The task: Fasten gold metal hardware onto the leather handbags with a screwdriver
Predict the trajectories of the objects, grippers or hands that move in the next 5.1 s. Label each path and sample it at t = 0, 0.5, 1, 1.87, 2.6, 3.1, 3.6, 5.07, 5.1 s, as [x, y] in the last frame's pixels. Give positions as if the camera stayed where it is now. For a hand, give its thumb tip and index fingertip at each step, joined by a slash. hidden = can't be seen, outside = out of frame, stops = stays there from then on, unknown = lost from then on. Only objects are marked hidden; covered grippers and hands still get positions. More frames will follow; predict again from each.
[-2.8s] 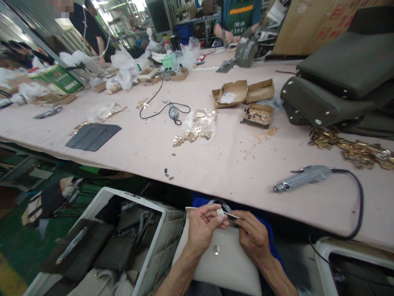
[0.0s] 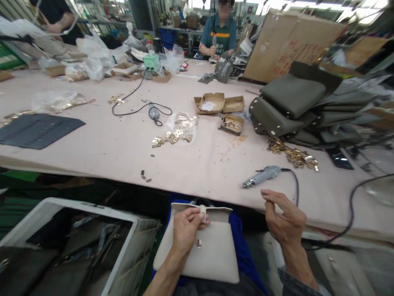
cream leather handbag: [200, 245] [201, 221] [200, 228] [190, 257] [191, 256] [191, 259] stops
gold metal clasp frame: hidden [304, 166] [286, 169] [195, 227] [196, 226] [195, 232] [195, 234] [195, 218] [195, 219]
left hand: [203, 213]/[199, 214] [191, 208]/[188, 203] [197, 217]/[195, 213] [198, 224]/[201, 220] [199, 226]/[198, 223] [199, 227]/[196, 231] [195, 233]/[192, 228] [193, 215]/[197, 217] [193, 215]/[197, 217]
right hand: [264, 201]/[259, 198] [297, 168]/[299, 168] [290, 169]/[289, 170] [198, 216]/[193, 218] [196, 218]/[197, 215] [195, 223]/[196, 223] [201, 232]/[190, 226] [199, 221]/[196, 228] [200, 221]/[196, 228]

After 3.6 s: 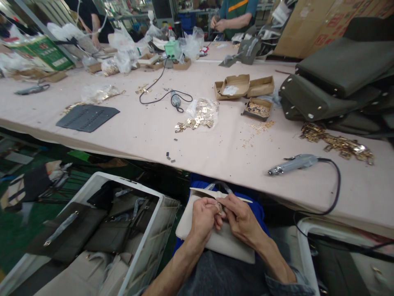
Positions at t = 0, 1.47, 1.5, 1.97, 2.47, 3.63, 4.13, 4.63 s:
cream leather handbag: [217, 229] [219, 229] [219, 229] [219, 228] [218, 226] [185, 213] [184, 198] [180, 199]
gold metal clasp frame: [220, 209] [220, 195] [220, 196] [220, 195] [221, 194] hidden [206, 182] [202, 181]
left hand: [220, 208]/[218, 204] [218, 192]/[222, 194] [218, 192]/[222, 194] [218, 193]/[222, 195] [220, 187]/[221, 194] [214, 186]/[221, 197] [206, 180]/[212, 189] [202, 181]/[207, 188]
right hand: [227, 208]/[216, 201] [225, 198]/[221, 204] [225, 198]/[222, 204] [221, 203]/[224, 204] [223, 196]/[224, 203] [209, 183]/[215, 192] [193, 128]/[196, 131] [197, 124]/[199, 123]

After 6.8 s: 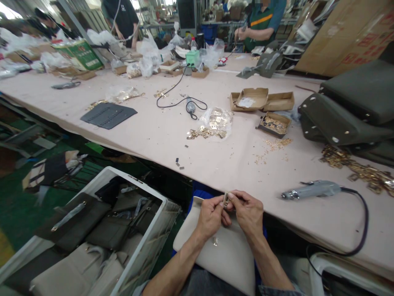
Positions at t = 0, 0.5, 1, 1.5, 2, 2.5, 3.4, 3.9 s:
cream leather handbag: [216, 246] [214, 245] [215, 247] [215, 247] [214, 248] [216, 248] [224, 233] [225, 232]
left hand: [227, 200]/[233, 204] [226, 203]/[232, 205] [224, 204]/[230, 211] [228, 212]/[228, 198] [228, 212]/[227, 197] [228, 213]/[227, 206] [230, 205]/[228, 203] [231, 204]/[230, 202]
right hand: [229, 194]/[229, 193] [227, 194]/[226, 193] [228, 205]/[221, 198] [231, 204]/[223, 201] [230, 203]/[222, 201] [231, 204]/[224, 201] [248, 191]/[245, 188] [308, 180]/[341, 189]

